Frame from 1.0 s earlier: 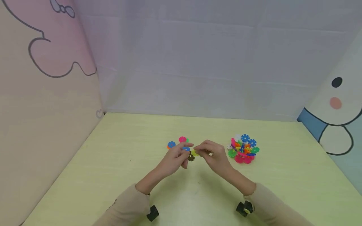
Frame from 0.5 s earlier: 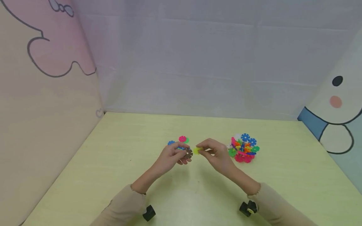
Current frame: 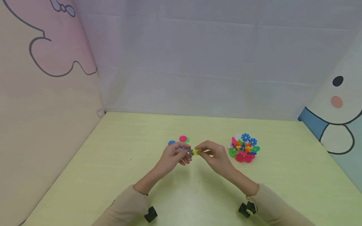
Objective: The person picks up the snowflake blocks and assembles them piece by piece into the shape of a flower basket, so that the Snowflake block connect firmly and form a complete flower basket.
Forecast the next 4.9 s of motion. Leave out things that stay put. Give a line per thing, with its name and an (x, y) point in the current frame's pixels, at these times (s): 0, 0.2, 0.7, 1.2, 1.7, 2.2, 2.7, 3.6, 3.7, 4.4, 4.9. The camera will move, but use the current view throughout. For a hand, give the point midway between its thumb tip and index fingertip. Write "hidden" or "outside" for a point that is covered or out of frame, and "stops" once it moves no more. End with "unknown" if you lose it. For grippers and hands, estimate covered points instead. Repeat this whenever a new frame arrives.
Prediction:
brown snowflake block: (189, 153) (190, 154) (191, 154) (192, 155) (176, 154) (179, 155) (185, 158) (187, 159) (187, 158) (182, 160) (171, 158)
yellow snowflake block: (196, 152) (196, 152) (195, 153) (195, 154) (180, 151) (183, 151) (190, 154) (189, 155) (189, 155) (186, 155) (175, 153)
light blue snowflake block: (186, 149) (186, 149) (186, 149) (186, 149) (186, 149) (189, 149) (201, 150) (197, 150) (197, 149) (192, 150) (179, 148)
left hand: (188, 150) (190, 151) (190, 152) (191, 153) (175, 153) (178, 154) (185, 156) (186, 157) (187, 157) (182, 159) (171, 158)
right hand: (196, 151) (196, 151) (195, 153) (195, 154) (189, 145) (188, 148) (199, 148) (195, 148) (195, 148) (192, 144) (188, 136)

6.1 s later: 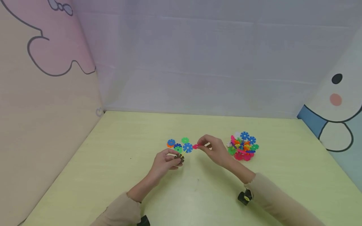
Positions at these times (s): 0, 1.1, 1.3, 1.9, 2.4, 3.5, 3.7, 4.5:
brown snowflake block: (179, 159) (180, 160) (180, 160) (179, 161) (177, 160) (166, 160) (165, 159) (177, 164)
yellow snowflake block: (183, 153) (184, 155) (185, 156) (183, 155) (181, 154) (168, 154) (167, 152) (178, 156)
light blue snowflake block: (188, 148) (189, 150) (189, 150) (187, 149) (185, 149) (171, 147) (169, 145) (178, 148)
pink snowflake block: (196, 146) (197, 150) (197, 150) (194, 148) (192, 148) (175, 144) (174, 141) (184, 144)
light green snowflake block: (185, 140) (185, 140) (185, 140) (185, 140) (185, 140) (185, 140) (185, 140) (194, 142)
left hand: (178, 158) (180, 159) (180, 159) (183, 151) (182, 149) (167, 147) (166, 146) (176, 149)
right hand: (197, 146) (196, 150) (195, 151) (193, 149) (192, 147) (187, 138) (183, 138) (192, 140)

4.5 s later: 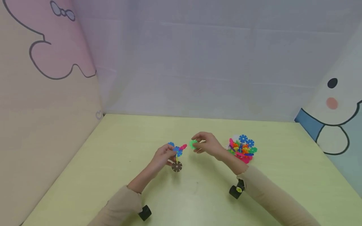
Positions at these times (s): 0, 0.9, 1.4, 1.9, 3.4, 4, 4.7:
brown snowflake block: (176, 166) (179, 174) (179, 172) (154, 163) (174, 173) (174, 182) (171, 178)
yellow snowflake block: (177, 159) (181, 167) (181, 164) (154, 156) (175, 165) (174, 173) (170, 170)
light blue snowflake block: (178, 151) (184, 159) (183, 157) (156, 149) (176, 157) (174, 165) (169, 162)
pink snowflake block: (183, 147) (191, 157) (189, 154) (161, 145) (181, 153) (179, 158) (174, 156)
light green snowflake block: (193, 144) (197, 155) (195, 152) (167, 142) (188, 150) (184, 153) (178, 151)
green snowflake block: (177, 153) (177, 153) (177, 153) (177, 153) (195, 151) (191, 153) (185, 151)
left hand: (175, 152) (183, 159) (182, 156) (155, 148) (175, 156) (181, 153) (173, 151)
right hand: (191, 143) (194, 153) (192, 150) (178, 151) (194, 153) (191, 154) (187, 149)

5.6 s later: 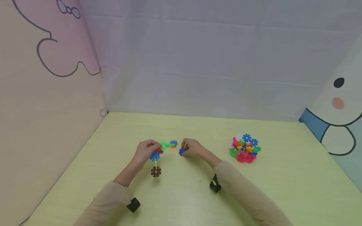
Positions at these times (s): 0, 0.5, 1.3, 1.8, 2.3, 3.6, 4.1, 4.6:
brown snowflake block: (156, 171) (171, 174) (177, 177) (179, 175) (153, 164) (174, 173) (176, 174) (180, 178)
yellow snowflake block: (156, 164) (172, 166) (176, 168) (178, 167) (152, 157) (172, 165) (175, 167) (178, 169)
light blue snowflake block: (155, 156) (171, 158) (176, 161) (177, 159) (149, 150) (171, 158) (173, 158) (175, 162)
pink snowflake block: (159, 151) (176, 153) (180, 156) (181, 153) (152, 144) (175, 151) (176, 152) (178, 154)
light green snowflake block: (163, 146) (180, 148) (185, 150) (185, 148) (156, 139) (179, 146) (181, 146) (182, 148)
green snowflake block: (170, 146) (188, 147) (192, 150) (192, 147) (161, 136) (185, 144) (187, 144) (189, 147)
dark blue snowflake block: (183, 151) (198, 151) (200, 150) (198, 146) (168, 135) (192, 143) (194, 143) (196, 145)
blue snowflake block: (174, 143) (174, 143) (174, 143) (174, 143) (174, 143) (198, 148) (202, 147) (204, 149)
left hand: (160, 146) (177, 148) (182, 150) (181, 148) (153, 139) (175, 146) (177, 146) (179, 150)
right hand: (181, 152) (195, 149) (198, 148) (197, 144) (180, 138) (199, 149) (203, 148) (204, 150)

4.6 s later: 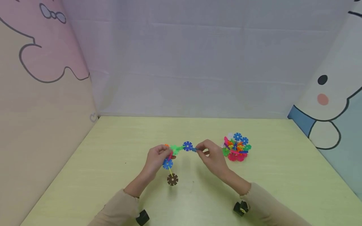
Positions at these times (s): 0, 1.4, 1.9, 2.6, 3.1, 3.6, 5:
brown snowflake block: (173, 180) (178, 185) (178, 189) (178, 193) (160, 182) (149, 178) (168, 187)
yellow snowflake block: (170, 171) (174, 177) (173, 182) (174, 186) (155, 177) (144, 172) (163, 181)
light blue snowflake block: (167, 164) (170, 169) (168, 174) (169, 179) (149, 171) (138, 167) (158, 174)
pink snowflake block: (170, 156) (172, 162) (170, 167) (169, 171) (150, 163) (138, 159) (159, 166)
light green snowflake block: (174, 150) (177, 156) (174, 160) (173, 163) (153, 155) (141, 152) (163, 159)
green snowflake block: (181, 148) (181, 151) (179, 155) (178, 157) (157, 150) (145, 147) (166, 154)
dark blue snowflake block: (188, 146) (188, 149) (185, 151) (183, 153) (162, 146) (150, 143) (172, 149)
blue snowflake block: (195, 149) (194, 152) (192, 153) (190, 154) (169, 146) (156, 143) (179, 150)
orange snowflake block: (166, 146) (166, 146) (166, 146) (166, 146) (166, 146) (166, 146) (191, 155)
left hand: (171, 152) (180, 147) (182, 150) (181, 151) (159, 145) (146, 142) (169, 148)
right hand: (195, 151) (193, 151) (190, 154) (188, 154) (180, 150) (166, 145) (188, 153)

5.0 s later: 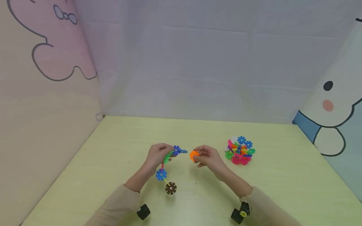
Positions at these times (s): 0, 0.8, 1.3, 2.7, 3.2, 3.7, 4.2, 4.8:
brown snowflake block: (171, 188) (177, 191) (176, 175) (170, 157) (165, 156) (162, 157) (161, 155) (160, 150)
yellow snowflake block: (166, 181) (172, 184) (174, 168) (171, 151) (166, 150) (163, 151) (161, 148) (160, 143)
light blue snowflake block: (161, 175) (168, 178) (171, 159) (171, 145) (166, 144) (163, 145) (162, 143) (160, 138)
pink snowflake block: (162, 166) (169, 169) (175, 153) (178, 142) (173, 141) (170, 142) (167, 139) (166, 133)
light green snowflake block: (166, 159) (173, 162) (178, 147) (184, 139) (179, 137) (176, 138) (174, 135) (172, 130)
green snowflake block: (170, 154) (177, 157) (184, 145) (190, 141) (185, 140) (181, 140) (179, 137) (178, 131)
dark blue snowflake block: (176, 150) (182, 153) (191, 144) (196, 144) (190, 142) (188, 142) (185, 139) (184, 132)
blue snowflake block: (183, 151) (189, 154) (197, 148) (198, 149) (193, 147) (190, 147) (188, 144) (187, 137)
orange snowflake block: (195, 156) (196, 156) (203, 151) (200, 155) (195, 152) (192, 152) (190, 149) (190, 142)
multicolored snowflake basket body: (240, 151) (240, 151) (240, 151) (240, 151) (240, 151) (238, 152) (234, 151) (206, 158)
left hand: (173, 149) (180, 152) (178, 155) (174, 147) (169, 146) (166, 147) (164, 144) (162, 140)
right hand: (192, 155) (194, 154) (202, 151) (214, 140) (250, 138) (246, 146) (241, 144) (213, 149)

